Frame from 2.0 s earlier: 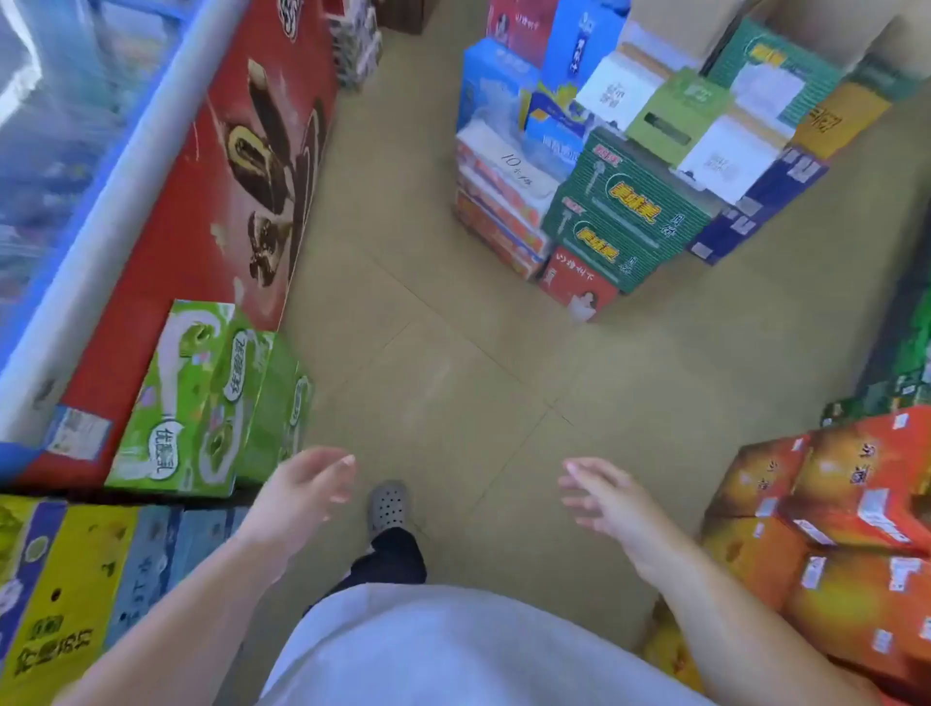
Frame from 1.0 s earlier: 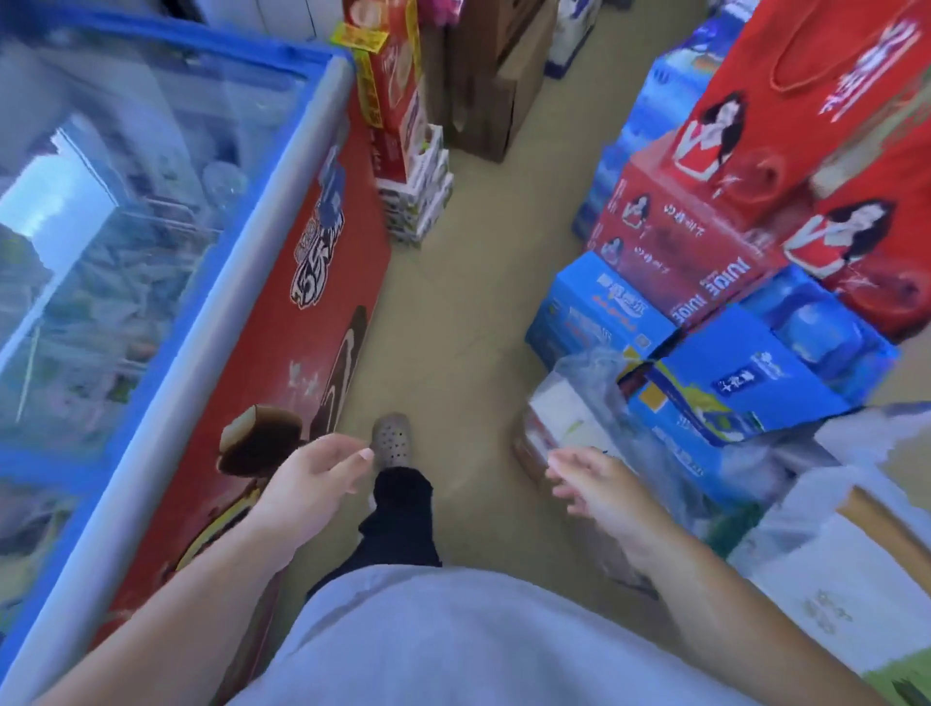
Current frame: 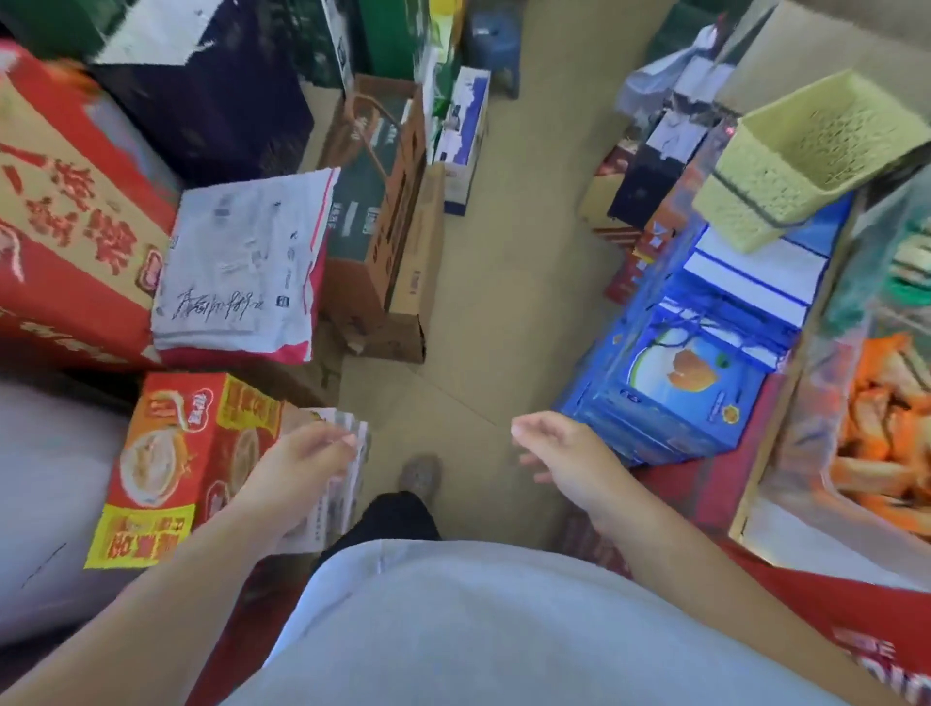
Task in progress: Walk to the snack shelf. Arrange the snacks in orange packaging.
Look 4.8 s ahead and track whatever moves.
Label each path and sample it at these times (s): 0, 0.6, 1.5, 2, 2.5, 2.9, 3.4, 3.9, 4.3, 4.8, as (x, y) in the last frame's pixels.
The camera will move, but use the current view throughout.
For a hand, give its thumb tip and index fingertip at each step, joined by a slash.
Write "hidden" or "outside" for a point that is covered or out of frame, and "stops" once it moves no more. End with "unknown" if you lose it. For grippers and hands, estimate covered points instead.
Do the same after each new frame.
left hand: (351, 434)/(359, 437) (635, 184)/(632, 188) (826, 336)/(850, 348) (840, 358)/(843, 359) (926, 351)/(926, 351) outside outside outside outside outside
right hand: (514, 426)/(508, 433) (732, 284)/(718, 294) (815, 385)/(836, 421) (839, 393)/(826, 422) (925, 390)/outside (924, 436)/outside outside outside outside outside

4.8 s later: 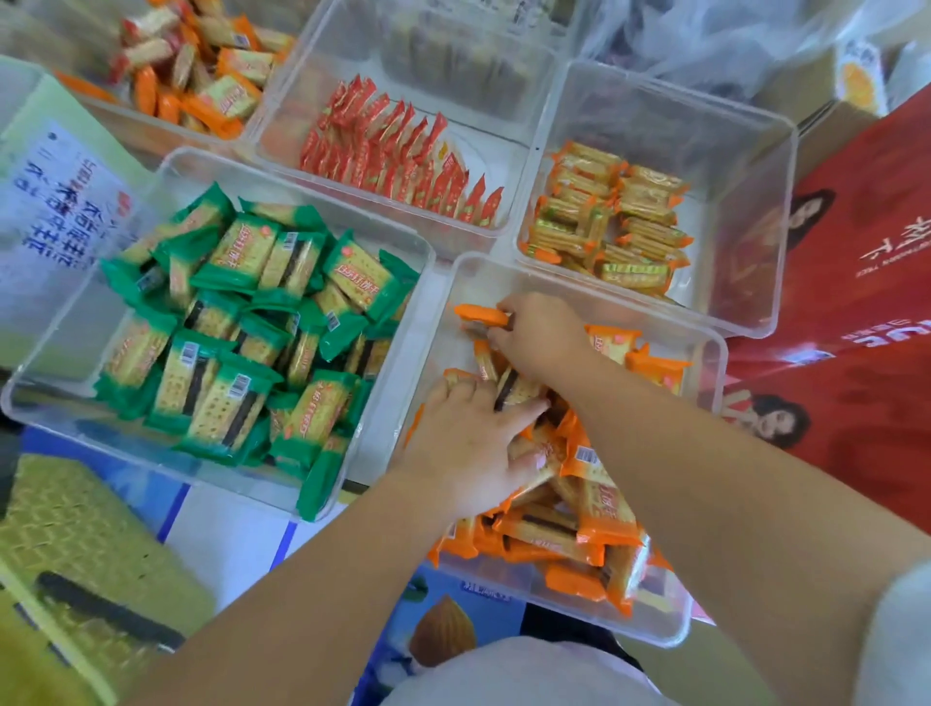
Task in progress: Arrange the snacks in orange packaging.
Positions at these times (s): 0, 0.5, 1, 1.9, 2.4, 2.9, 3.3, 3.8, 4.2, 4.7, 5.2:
orange cracker packet: (484, 322) (506, 317) stops
orange cracker packet: (512, 387) (510, 370) (518, 388) (483, 333) (494, 329) (493, 330) (510, 340) (506, 335) (477, 333) (484, 331) (486, 320)
left hand: (541, 447)/(541, 390) (538, 427)/(520, 388) (523, 437)/(495, 400) (524, 429)/(500, 412) (535, 421)/(501, 374) (525, 393)/(517, 368) (485, 354)/(496, 342) (485, 361)/(472, 339) (473, 379)/(457, 364) (462, 371)/(460, 361) (455, 390)/(465, 378)
right hand: (492, 326)/(504, 332) (542, 391)/(509, 381) (519, 424)/(508, 382) (481, 319)/(503, 325) (514, 381)/(520, 347) (512, 343)/(492, 320) (509, 355)/(513, 339) (514, 346)/(506, 316) (492, 333)/(487, 320) (508, 349)/(509, 331) (491, 399)/(494, 367)

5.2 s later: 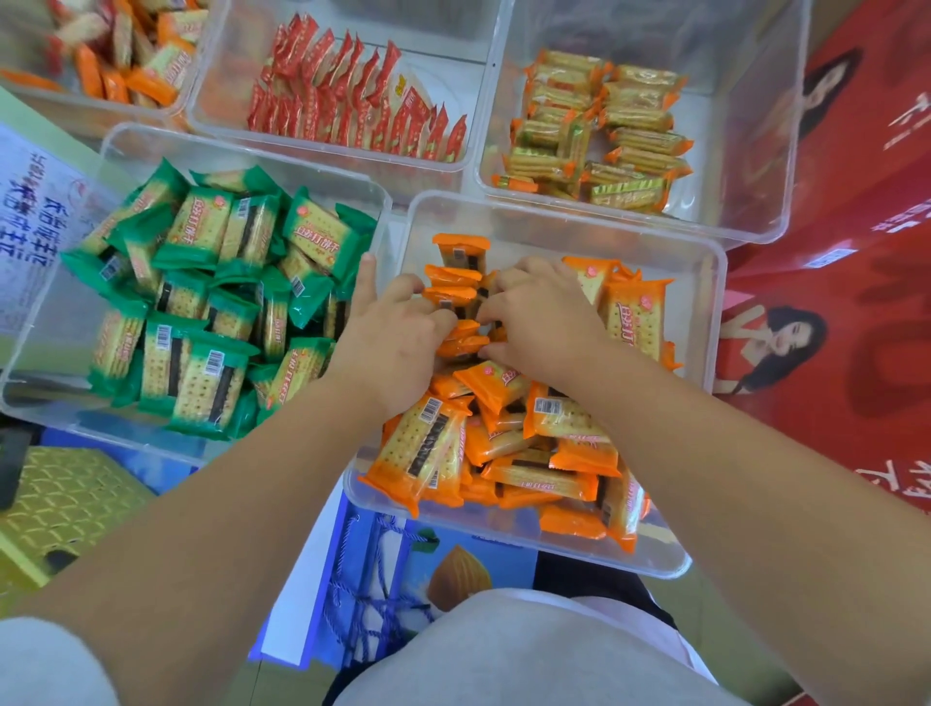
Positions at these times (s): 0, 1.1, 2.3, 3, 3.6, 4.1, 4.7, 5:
orange cracker packet with barcode: (567, 415) (567, 415) (567, 415) (567, 415) (622, 352) (625, 344) stops
orange cracker packet with dark stripe: (416, 448) (416, 448) (416, 448) (416, 448) (416, 448) (431, 421) (417, 415) (346, 431)
orange cracker packet: hidden hidden hidden (466, 369) (454, 352) (444, 337) (440, 331) (453, 342)
left hand: (433, 342)/(445, 329) (404, 393)/(418, 368) (399, 390)/(420, 363) (431, 327)/(437, 326) (432, 311)/(433, 316) (435, 414)/(416, 387) (422, 452)/(407, 410) (339, 430)/(352, 419)
right hand: (474, 348)/(475, 314) (454, 329)/(472, 289) (442, 328)/(469, 274) (493, 355)/(485, 350) (447, 375)/(431, 354) (488, 379)/(443, 353) (454, 359)/(451, 345) (475, 360)/(487, 342)

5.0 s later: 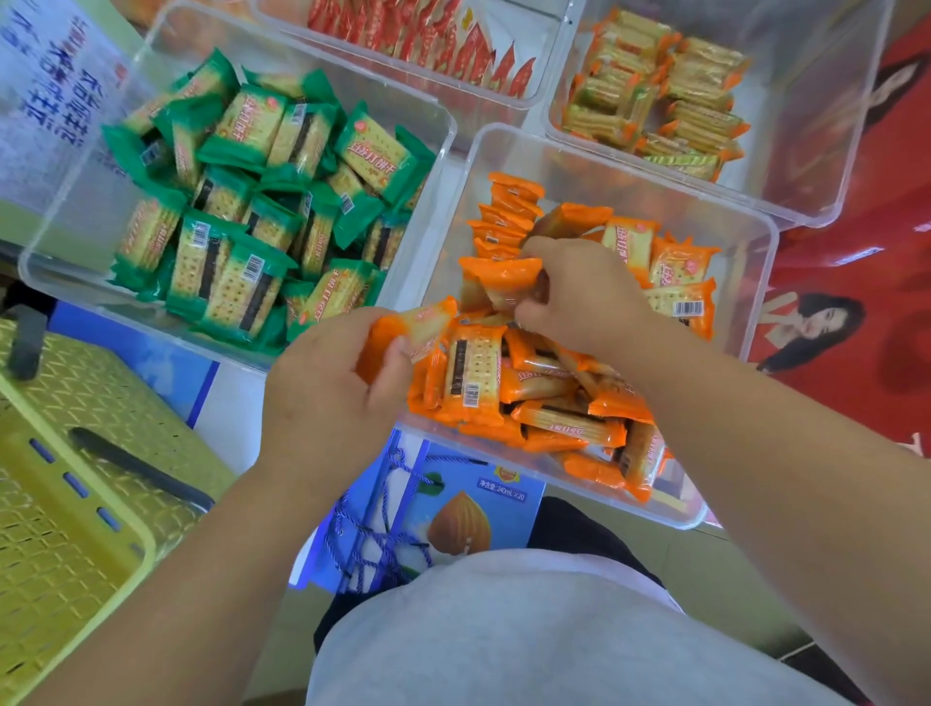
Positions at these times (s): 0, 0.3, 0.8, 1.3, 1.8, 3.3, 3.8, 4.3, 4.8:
orange cracker packet with barcode: (672, 307) (672, 307) (672, 307) (672, 307) (672, 307) (672, 307) (672, 307) (718, 261) (700, 262)
orange cracker packet with dark stripe: (412, 333) (404, 340) (402, 359) (416, 344) (447, 301) hidden hidden hidden hidden
orange cracker packet: (502, 280) (482, 292) (463, 303) (476, 294) stops
orange cracker packet with barcode: (473, 373) (473, 373) (473, 373) (473, 349) (511, 305) (629, 248) stops
orange cracker packet with dark stripe: hidden hidden hidden (660, 355) (660, 355) (660, 355) (660, 355) (753, 337) (759, 344)
left hand: (395, 338)/(403, 333) (394, 340)/(399, 334) (416, 361)/(415, 348) (429, 351)/(427, 329) (424, 306)/(435, 282) (415, 396)/(407, 336) (404, 392)/(410, 327) (442, 409)/(443, 365) (527, 443)/(503, 390)
right hand: (518, 303)/(532, 286) (494, 299)/(496, 288) (509, 293)/(497, 302) (483, 311)/(479, 306) (501, 308)/(507, 306) (474, 434)/(442, 387) (477, 416)/(434, 387) (578, 385)/(539, 333) (538, 374)/(517, 318)

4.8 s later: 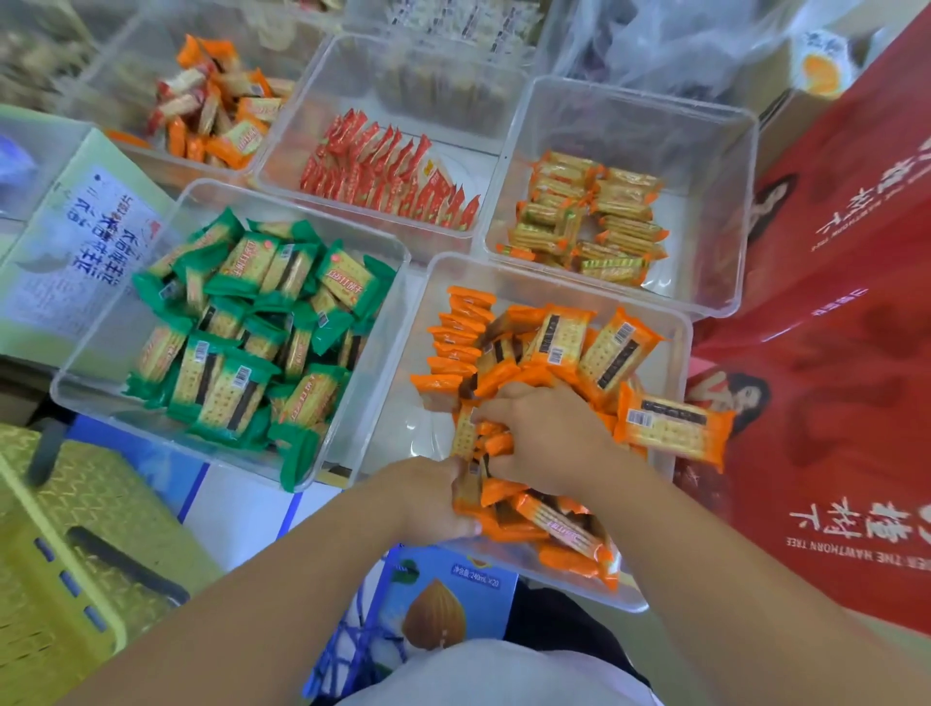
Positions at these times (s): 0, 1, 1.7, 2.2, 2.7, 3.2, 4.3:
bunch of orange cracker packets: (480, 454) (460, 452) (481, 436) (444, 424) (438, 428) (445, 398) (536, 364)
left hand: (481, 526)/(464, 475) (431, 492)/(430, 494) (473, 498)/(483, 471) (453, 474)/(416, 404) (450, 430)/(432, 392) (463, 408)/(471, 391) (484, 448)/(471, 411)
right hand: (484, 459)/(468, 408) (472, 436)/(484, 412) (486, 446)/(489, 414) (454, 402)/(448, 375) (468, 354)/(464, 367) (424, 388)/(426, 367) (500, 375)/(557, 312)

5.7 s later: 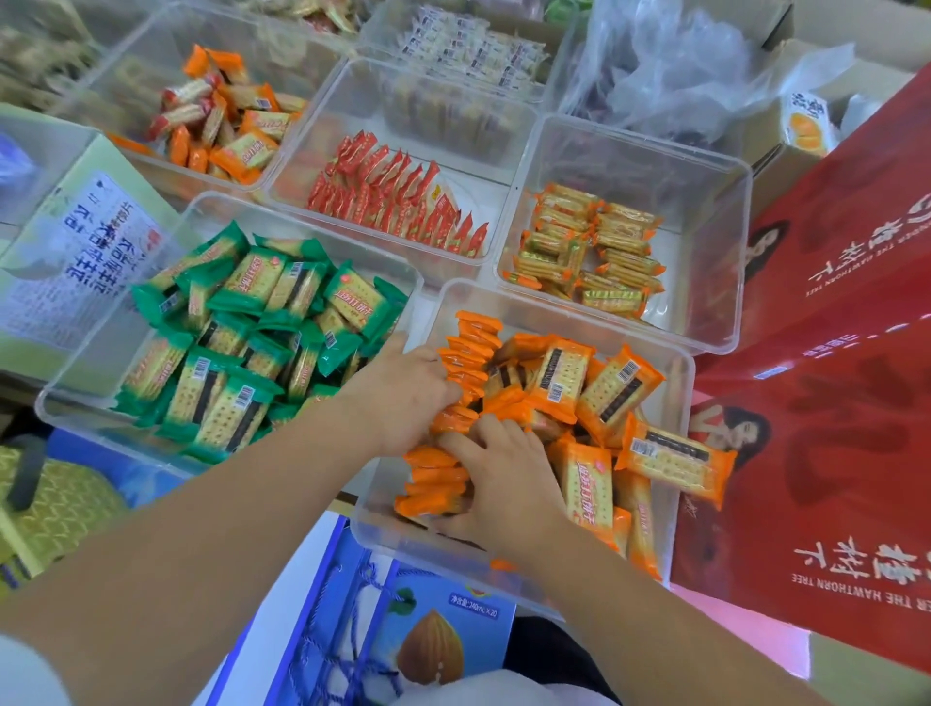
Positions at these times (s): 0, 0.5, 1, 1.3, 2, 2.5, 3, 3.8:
bunch of orange cracker packets: (436, 473) (456, 451) (466, 448) (470, 446) (436, 469) (440, 471) (430, 469) (430, 469)
left hand: (431, 425)/(444, 403) (419, 552)/(412, 558) (496, 554)/(464, 500) (487, 548)/(463, 537) (428, 547)/(442, 527) (449, 546)/(433, 530) (413, 605)/(402, 542) (433, 552)/(422, 523)
right hand: (425, 513)/(436, 442) (449, 493)/(464, 413) (455, 488)/(473, 414) (461, 476)/(481, 409) (469, 497)/(464, 474) (461, 494)/(469, 485) (420, 513)/(446, 520) (494, 446)/(495, 440)

